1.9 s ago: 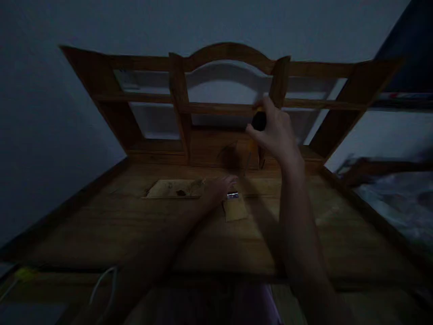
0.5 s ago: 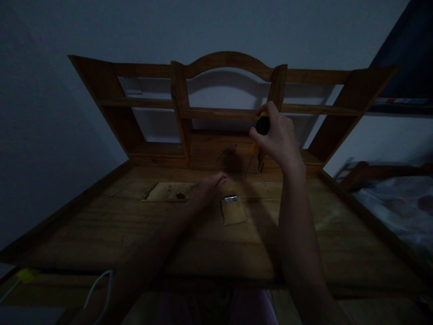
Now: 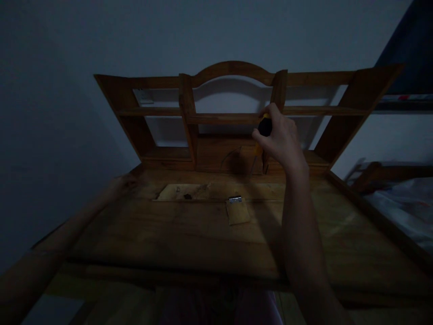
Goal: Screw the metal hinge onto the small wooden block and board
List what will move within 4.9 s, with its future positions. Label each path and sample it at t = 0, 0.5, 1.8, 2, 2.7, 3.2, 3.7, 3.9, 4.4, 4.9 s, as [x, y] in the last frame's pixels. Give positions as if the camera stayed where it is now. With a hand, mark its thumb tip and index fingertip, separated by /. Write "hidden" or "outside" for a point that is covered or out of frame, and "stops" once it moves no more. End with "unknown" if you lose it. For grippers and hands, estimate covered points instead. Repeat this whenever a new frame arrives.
yellow and black screwdriver: [260, 146] [262, 147] [262, 149] [261, 149] [258, 150] [259, 150] [259, 152] [259, 150] [238, 152] [232, 158]
small wooden block with metal hinge: [237, 211] [237, 211] [237, 211] [237, 211] [237, 211] [237, 212] [242, 211] [237, 197] [229, 195] [230, 195]
right hand: [259, 130]/[257, 115] [258, 131]/[260, 114] [259, 135]/[257, 119] [258, 135]/[255, 119] [255, 136]/[254, 121] [257, 135]/[256, 122] [257, 135]/[256, 123] [257, 134]/[256, 122] [239, 143]/[236, 133] [231, 148]/[228, 139]

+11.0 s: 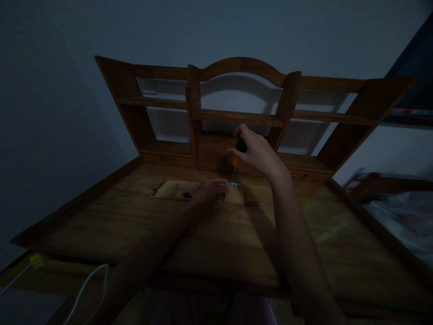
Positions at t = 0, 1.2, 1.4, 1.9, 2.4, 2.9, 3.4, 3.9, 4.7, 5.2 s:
small wooden block with metal hinge: [234, 194] [232, 187] [232, 187] [233, 186] [234, 190] [235, 189] [234, 190] [234, 190] [231, 184] [229, 184]
left hand: [230, 190]/[229, 183] [225, 187]/[228, 181] [225, 187]/[227, 181] [223, 186]/[226, 178] [226, 185]/[227, 180] [226, 184]/[227, 177] [229, 185]/[229, 177] [228, 184]/[229, 179] [225, 181]/[225, 175] [223, 180]/[222, 174]

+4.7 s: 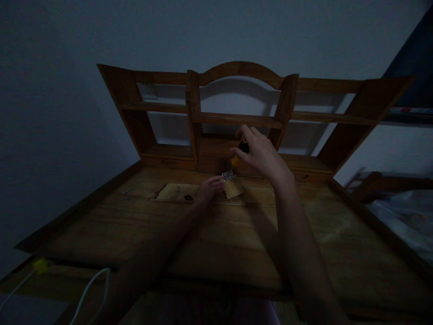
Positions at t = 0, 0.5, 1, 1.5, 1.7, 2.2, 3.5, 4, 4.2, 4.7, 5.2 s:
yellow and black screwdriver: [237, 157] [237, 158] [233, 155] [236, 157] [235, 157] [233, 160] [232, 160] [230, 162] [230, 162] [228, 163] [239, 174]
small wooden block with metal hinge: [232, 186] [230, 186] [231, 186] [233, 190] [233, 191] [230, 192] [229, 190] [227, 191] [225, 191] [223, 188] [212, 180]
left hand: [226, 183]/[225, 177] [224, 182]/[223, 176] [224, 182]/[224, 176] [227, 183]/[226, 178] [227, 184]/[227, 179] [225, 183]/[226, 179] [223, 182]/[219, 172] [222, 182]/[219, 173] [221, 183]/[218, 174] [219, 181]/[216, 173] [210, 173]/[206, 164]
right hand: [237, 151]/[234, 138] [238, 152]/[235, 141] [236, 151]/[231, 130] [236, 147]/[232, 133] [236, 149]/[232, 133] [236, 153]/[229, 132] [231, 155]/[229, 134] [234, 157]/[223, 138] [231, 156]/[225, 138] [234, 159]/[224, 145] [249, 178]/[247, 169]

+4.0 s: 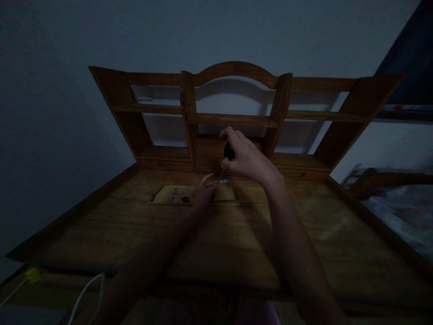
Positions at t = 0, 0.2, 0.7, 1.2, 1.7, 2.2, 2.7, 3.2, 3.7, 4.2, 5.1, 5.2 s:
yellow and black screwdriver: [225, 162] [226, 163] [223, 164] [235, 174] [238, 192] [236, 193] [234, 192] [234, 192] [235, 191] [237, 193] [231, 213] [231, 213]
small wooden block with metal hinge: [225, 191] [223, 192] [220, 189] [210, 181] [207, 178] [206, 178] [207, 178] [205, 178] [205, 177] [202, 175] [229, 190] [232, 191]
left hand: [219, 183]/[216, 174] [219, 184]/[215, 174] [216, 182]/[213, 174] [207, 174]/[202, 165] [215, 177]/[211, 164] [212, 175]/[208, 166] [210, 174]/[208, 167] [209, 175]/[210, 172] [210, 174]/[210, 170] [206, 172]/[205, 168] [231, 189]/[233, 187] [233, 192]/[235, 189]
right hand: [229, 158]/[218, 138] [227, 157]/[220, 139] [230, 160]/[220, 146] [246, 178]/[243, 169] [236, 196]/[238, 199] [235, 198]/[237, 197] [235, 196]/[236, 195] [235, 197]/[237, 194] [235, 196]/[236, 195] [239, 198]/[240, 196] [238, 195]/[236, 195] [241, 193]/[238, 193]

